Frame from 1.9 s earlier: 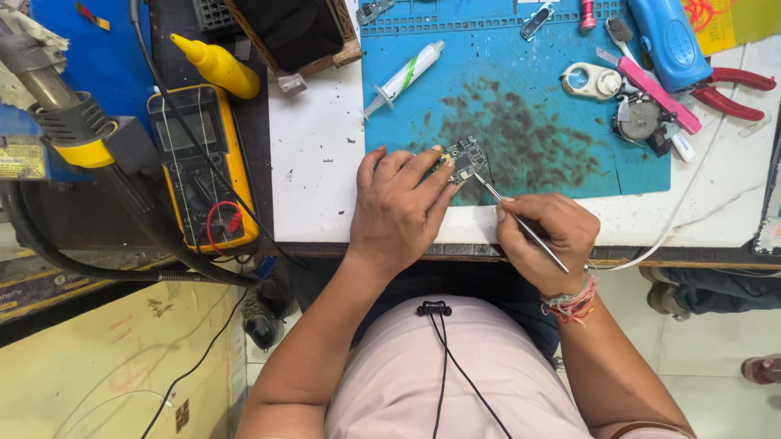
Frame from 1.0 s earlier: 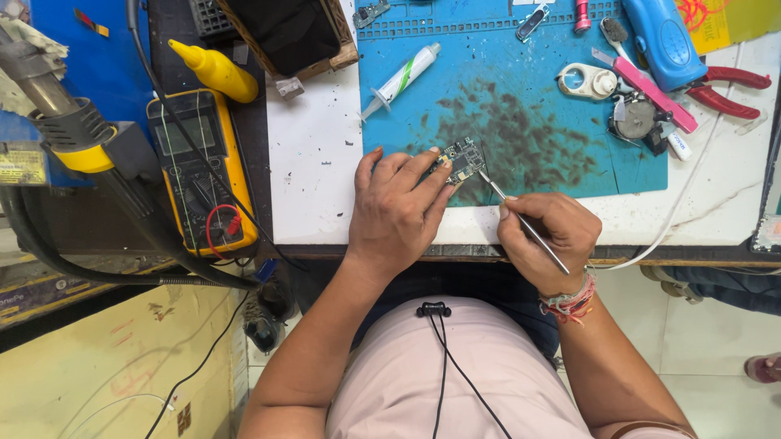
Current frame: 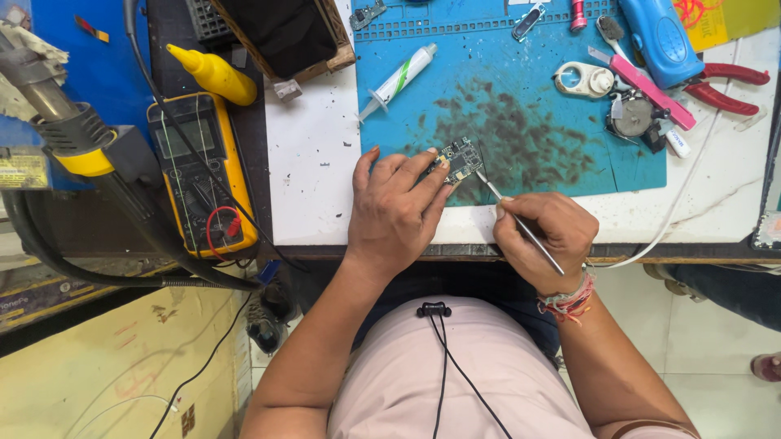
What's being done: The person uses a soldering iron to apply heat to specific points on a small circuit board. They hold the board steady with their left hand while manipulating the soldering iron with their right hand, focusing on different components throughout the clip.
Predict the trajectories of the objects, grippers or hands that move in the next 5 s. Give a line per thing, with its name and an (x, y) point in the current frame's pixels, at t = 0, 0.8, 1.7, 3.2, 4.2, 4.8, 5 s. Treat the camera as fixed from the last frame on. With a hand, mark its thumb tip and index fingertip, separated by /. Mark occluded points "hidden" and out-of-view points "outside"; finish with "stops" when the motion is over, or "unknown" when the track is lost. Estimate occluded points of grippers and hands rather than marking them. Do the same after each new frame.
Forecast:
metal tweezers: (520, 223) (524, 223) (520, 221) (517, 225) (519, 224) (567, 173) (543, 197)
right hand: (506, 209)/(510, 202) (508, 204)/(515, 200) (505, 203)/(511, 196) (505, 209)/(510, 201) (511, 229)/(498, 204) (547, 161)/(558, 143) (531, 180)/(539, 169)

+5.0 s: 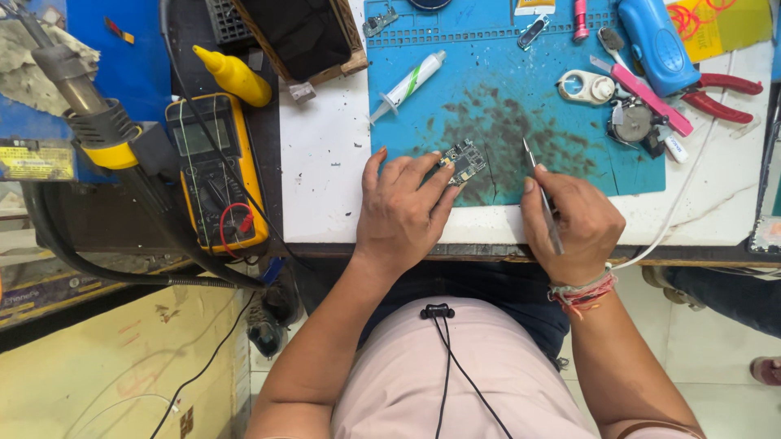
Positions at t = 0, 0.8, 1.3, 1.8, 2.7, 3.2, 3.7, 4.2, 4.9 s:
small circuit board: (464, 162) (461, 169) (462, 180) (462, 180) (472, 161) (468, 153) (462, 156) (456, 157) (455, 161)
metal tweezers: (543, 198) (529, 119) stops
dark-handled soldering iron: hidden hidden hidden (151, 9) (554, 242) (540, 235) (535, 236) (542, 230) (533, 239)
left hand: (455, 193)/(450, 168) (453, 198)/(446, 171) (273, 106)/(224, 61) (123, 4)/(106, 13) (478, 208)/(478, 188) (473, 196)/(475, 174) (468, 199)/(470, 175) (467, 201)/(465, 177) (466, 206)/(462, 181)
right hand: (531, 180)/(539, 170) (548, 176)/(558, 151) (498, 198)/(510, 177) (494, 202)/(507, 183) (534, 216)/(547, 206) (513, 214)/(527, 205) (507, 214)/(522, 207) (518, 201)/(528, 194) (515, 220)/(514, 216)

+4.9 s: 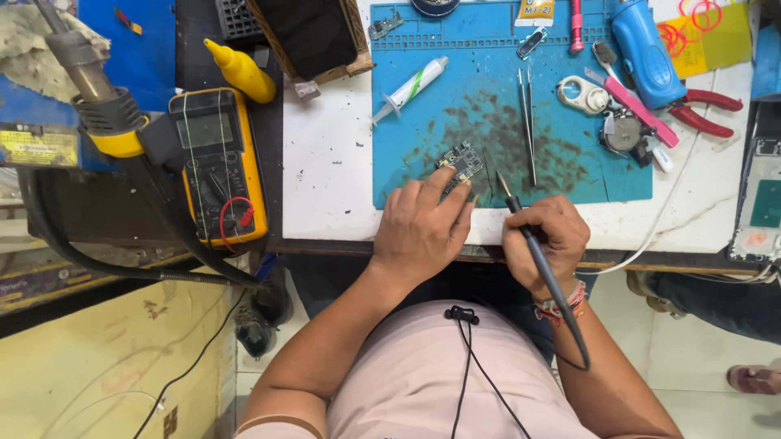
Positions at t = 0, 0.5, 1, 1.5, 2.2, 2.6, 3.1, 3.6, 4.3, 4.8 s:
dark-handled soldering iron: (533, 244) (553, 242) (544, 240) (535, 244) (586, 234) (617, 227) (536, 235) (531, 240) stops
left hand: (470, 208)/(466, 184) (470, 213)/(467, 186) (348, 212)/(325, 185) (446, 210)/(430, 174) (467, 208)/(455, 174) (468, 207)/(455, 176) (464, 203)/(459, 183) stops
right hand: (516, 225)/(515, 220) (533, 211)/(539, 207) (525, 214)/(534, 207) (514, 217)/(523, 205) (746, 204)/(748, 186) (577, 200)/(577, 187) (508, 204)/(519, 198) (505, 209)/(516, 206) stops

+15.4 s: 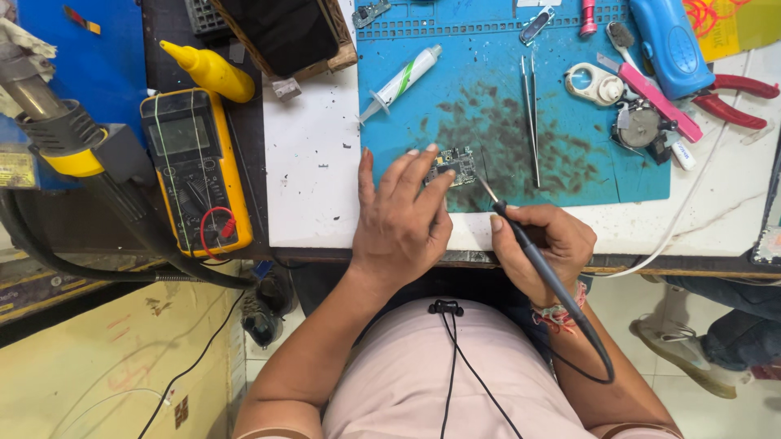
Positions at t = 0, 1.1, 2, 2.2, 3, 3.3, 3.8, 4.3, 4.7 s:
left hand: (444, 207)/(450, 176) (456, 211)/(458, 192) stops

